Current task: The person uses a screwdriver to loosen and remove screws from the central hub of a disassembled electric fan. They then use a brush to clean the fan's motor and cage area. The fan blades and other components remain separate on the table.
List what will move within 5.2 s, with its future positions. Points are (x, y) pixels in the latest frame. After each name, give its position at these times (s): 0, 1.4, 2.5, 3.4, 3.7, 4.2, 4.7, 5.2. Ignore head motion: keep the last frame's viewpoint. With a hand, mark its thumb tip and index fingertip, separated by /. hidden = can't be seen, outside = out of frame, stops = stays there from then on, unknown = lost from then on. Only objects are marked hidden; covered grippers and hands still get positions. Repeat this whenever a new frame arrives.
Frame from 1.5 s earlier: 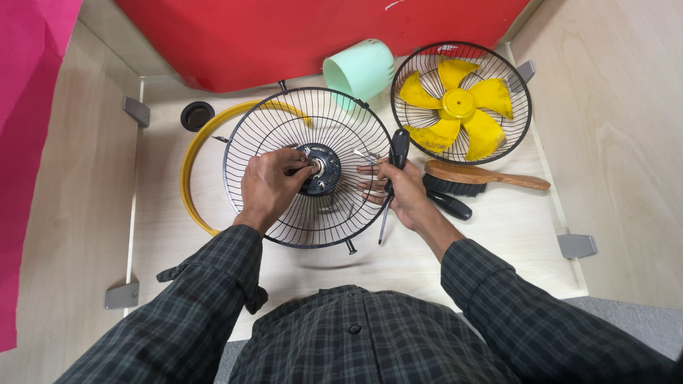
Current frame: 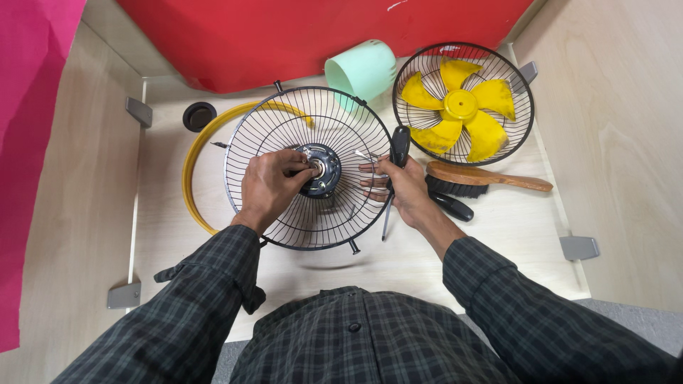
black-handled screwdriver: (396, 174) (398, 186) (395, 184) (394, 183) (394, 190) stops
left hand: (311, 174)/(304, 161) (314, 178)/(292, 146) (315, 175)/(304, 158) (314, 174)/(307, 158) (314, 176)/(308, 163) stops
right hand: (381, 162)/(380, 164) (386, 171)/(381, 177) (384, 168)/(379, 169) (377, 174)/(377, 171) (378, 181)/(381, 176) stops

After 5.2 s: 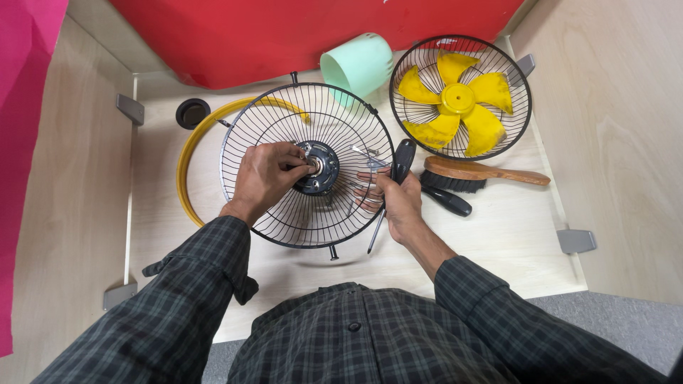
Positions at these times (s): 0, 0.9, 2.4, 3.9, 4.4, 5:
left hand: (307, 170)/(301, 159) (303, 172)/(299, 155) (311, 177)/(313, 171) (307, 179)/(309, 168) (298, 181)/(301, 169) (301, 184)/(303, 172)

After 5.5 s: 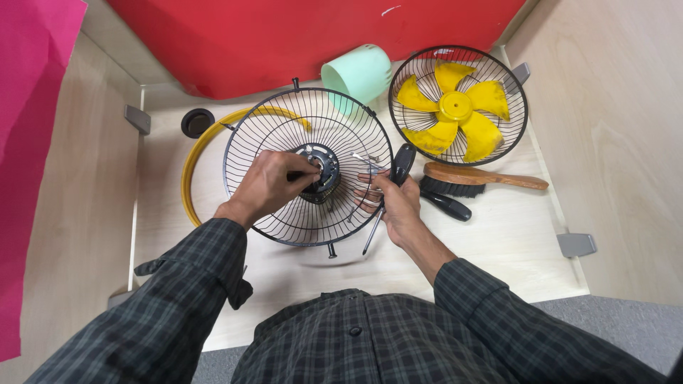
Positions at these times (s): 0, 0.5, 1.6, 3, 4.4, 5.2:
small silver screw: (319, 174) (319, 173) hidden hidden (298, 159) (304, 165)
left hand: (312, 178)/(316, 173) (313, 172)/(315, 168) (266, 134)/(275, 137) (307, 177)/(303, 175) (287, 166)/(295, 158) (298, 170)/(299, 178)

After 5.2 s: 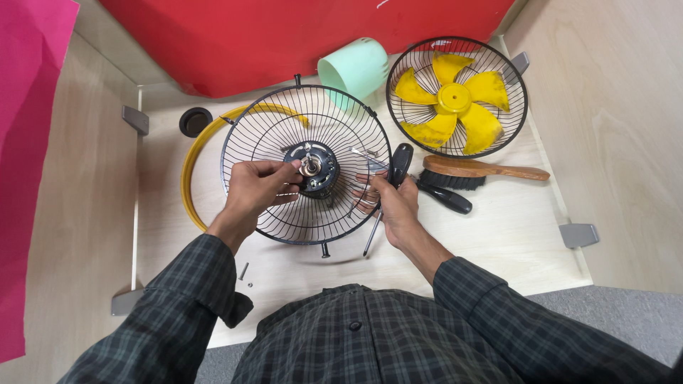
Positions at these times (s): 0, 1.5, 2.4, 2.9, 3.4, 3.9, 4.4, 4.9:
black-handled screwdriver: (391, 190) (391, 192) (390, 192) (390, 192) (391, 192) (413, 166) (374, 118) (334, 140)
small silver screw: (300, 163) (315, 180) (314, 180) (314, 180) (315, 183) hidden hidden hidden
left hand: (294, 168)/(296, 176) (308, 185)/(310, 177) (309, 186)/(310, 177) (307, 185)/(311, 179) (311, 194)/(309, 176) (311, 191)/(311, 175) (311, 195)/(298, 159) (314, 198)/(305, 181)
right hand: (372, 181)/(375, 176) (374, 180)/(376, 178) (373, 179)/(376, 177) (374, 180)/(376, 178) (373, 180)/(379, 178) (389, 146)/(399, 164) (350, 96)/(367, 118) (305, 125)/(320, 139)

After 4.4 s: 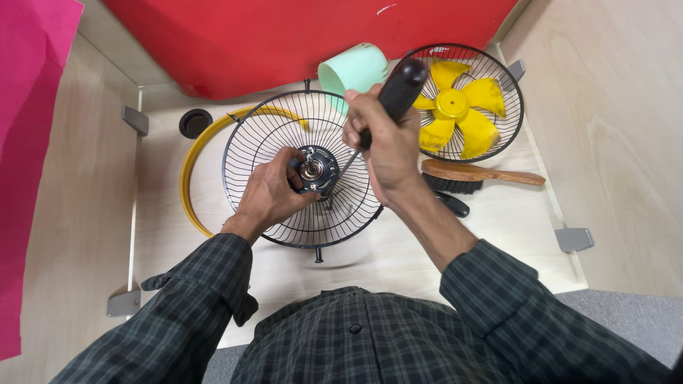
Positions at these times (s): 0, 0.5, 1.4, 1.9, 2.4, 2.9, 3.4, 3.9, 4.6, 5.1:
black-handled screwdriver: (377, 123) (336, 144) (304, 150) (316, 148) (320, 152) (403, 112) (406, 135) (409, 141) (404, 156) (404, 156)
left hand: (313, 197)/(300, 162) (315, 201)/(307, 183) (314, 201)/(300, 190) (316, 199)/(301, 188) (317, 199)/(303, 183) (307, 195)/(300, 163) (311, 197)/(308, 192) (315, 195)/(308, 190) (313, 195)/(311, 189) (318, 199)/(304, 189)
right hand: (353, 100)/(370, 122) (308, 128)/(322, 142) (302, 153)/(287, 142) (293, 154)/(312, 138) (296, 159)/(316, 149) (391, 96)/(395, 100) (385, 131)/(395, 136) (382, 140)/(399, 144) (374, 159)/(393, 157) (378, 158)/(392, 159)

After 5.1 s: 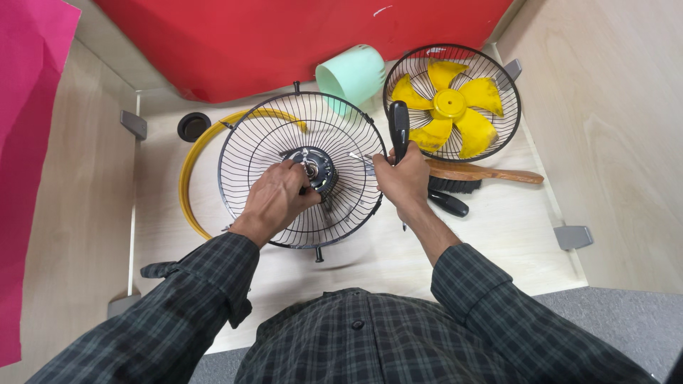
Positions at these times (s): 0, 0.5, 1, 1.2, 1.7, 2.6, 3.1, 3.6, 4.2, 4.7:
black-handled screwdriver: (401, 156) (403, 158) (408, 180) (399, 184) (377, 185) (387, 179) (419, 163) (387, 130) (379, 145) (405, 156)
small silver screw: hidden hidden hidden hidden hidden (217, 130) (307, 168) (305, 157) (296, 172) (305, 171)
left hand: (316, 199)/(303, 189) (239, 131)/(237, 154) (252, 206)/(253, 203) (272, 216)/(271, 214) (280, 224)/(277, 222) (220, 130)/(212, 134) (303, 180)/(300, 161) (307, 162)/(294, 150) (293, 178)/(295, 170) (300, 178)/(303, 169)
right hand: (376, 157)/(389, 159) (374, 144)/(390, 162) (391, 167)/(379, 176) (377, 184)/(373, 183) (378, 167)/(370, 174) (387, 167)/(373, 171) (393, 163)/(407, 160) (349, 153)/(375, 132) (343, 156)/(366, 149) (375, 166)/(385, 162)

